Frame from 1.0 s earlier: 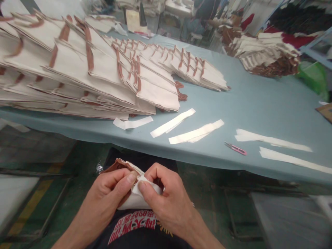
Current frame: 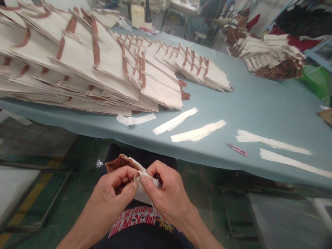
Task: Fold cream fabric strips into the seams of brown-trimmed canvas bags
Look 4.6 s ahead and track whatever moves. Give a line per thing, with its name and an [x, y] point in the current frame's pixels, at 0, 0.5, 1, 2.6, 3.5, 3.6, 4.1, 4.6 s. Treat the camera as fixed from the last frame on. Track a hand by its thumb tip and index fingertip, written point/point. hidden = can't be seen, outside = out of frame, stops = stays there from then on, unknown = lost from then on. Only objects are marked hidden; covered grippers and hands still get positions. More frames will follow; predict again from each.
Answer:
cream canvas bag with brown trim: [133, 183] [130, 182] [130, 189] [118, 201] [104, 207] [102, 206] [117, 202] [120, 196]
left hand: [140, 180]/[140, 187] [135, 184]/[138, 195] [133, 183]/[136, 192] [106, 201]/[125, 198] [102, 195]/[86, 214] [98, 197]/[89, 212] [129, 194]/[94, 204] [120, 194]/[90, 209]
right hand: [143, 178]/[150, 185] [130, 188]/[146, 187] [132, 182]/[143, 182] [116, 214]/[126, 201] [126, 212]/[129, 214] [121, 208]/[127, 213] [129, 194]/[136, 200] [132, 189]/[150, 198]

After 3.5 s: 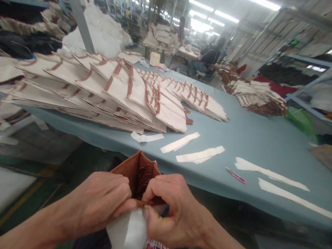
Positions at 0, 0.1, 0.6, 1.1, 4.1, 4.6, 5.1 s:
cream canvas bag with brown trim: [135, 206] [134, 205] [145, 204] [144, 201] [193, 222] [180, 209] [170, 210]
left hand: [136, 195]/[118, 212] [134, 196]/[121, 211] [154, 199]/[125, 204] [143, 200]/[116, 210] unknown
right hand: [150, 214]/[155, 214] [146, 210]/[153, 213] [153, 199]/[160, 204] [155, 195]/[168, 205] [228, 179]/[215, 184] [221, 175]/[204, 177] [202, 181]/[203, 178]

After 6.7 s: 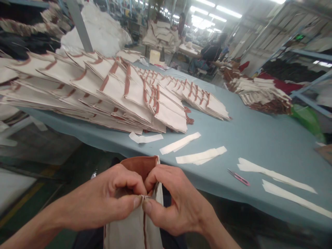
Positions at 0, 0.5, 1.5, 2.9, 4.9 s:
cream canvas bag with brown trim: [136, 209] [132, 210] [134, 213] [114, 223] [131, 209]
left hand: [138, 202]/[133, 215] [138, 197]/[131, 211] [145, 204]/[126, 211] [107, 200]/[109, 211] [121, 184]/[126, 194]
right hand: [143, 200]/[151, 199] [145, 197]/[146, 199] [136, 198]/[151, 201] [129, 201]/[130, 206] [136, 193]/[142, 191]

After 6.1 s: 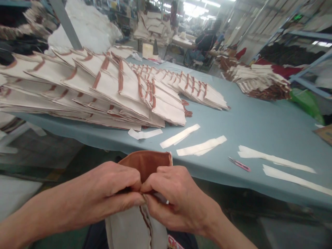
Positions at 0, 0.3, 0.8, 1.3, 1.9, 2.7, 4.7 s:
cream canvas bag with brown trim: [140, 206] [146, 200] [147, 196] [140, 210] [150, 206] [141, 208] [138, 211]
left hand: [138, 197]/[121, 206] [131, 196]/[124, 209] unknown
right hand: [148, 194]/[146, 204] [151, 199]/[149, 203] [154, 198]/[161, 183] [141, 228]/[157, 199] [145, 192]/[155, 190] [128, 213]/[150, 194] [134, 191]/[137, 193]

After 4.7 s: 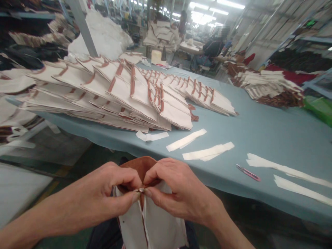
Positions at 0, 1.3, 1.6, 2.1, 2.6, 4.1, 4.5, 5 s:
cream canvas bag with brown trim: [148, 209] [150, 209] [151, 208] [150, 212] [147, 215] [151, 209] [144, 209] [154, 204]
right hand: [145, 189]/[147, 191] [145, 192]/[155, 192] [146, 191]/[153, 191] [142, 198]/[149, 196] [152, 207]/[153, 212] [160, 199]/[166, 204] [167, 183]/[166, 187] [163, 201]/[161, 208]

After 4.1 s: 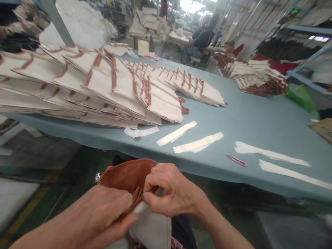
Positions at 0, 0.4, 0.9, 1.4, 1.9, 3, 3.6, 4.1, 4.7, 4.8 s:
cream canvas bag with brown trim: [137, 206] [130, 208] [136, 202] [146, 200] [142, 198] [146, 200] [146, 199] [145, 202] [142, 206] [143, 206]
left hand: [128, 208]/[114, 224] [110, 210]/[90, 229] [121, 196]/[137, 190] [138, 185]/[135, 198] [135, 194]/[132, 213] [140, 196]/[135, 209] [142, 194]/[138, 212] [146, 198]/[143, 218] [145, 194]/[139, 214] [149, 197]/[136, 214]
right hand: [147, 195]/[152, 200] [153, 179]/[153, 183] [144, 198]/[142, 206] [152, 184]/[152, 187] [132, 208]/[152, 195] [147, 201]/[153, 195] [147, 199]/[151, 194] [149, 201]/[153, 196] [145, 204]/[155, 196] [145, 209]/[154, 197]

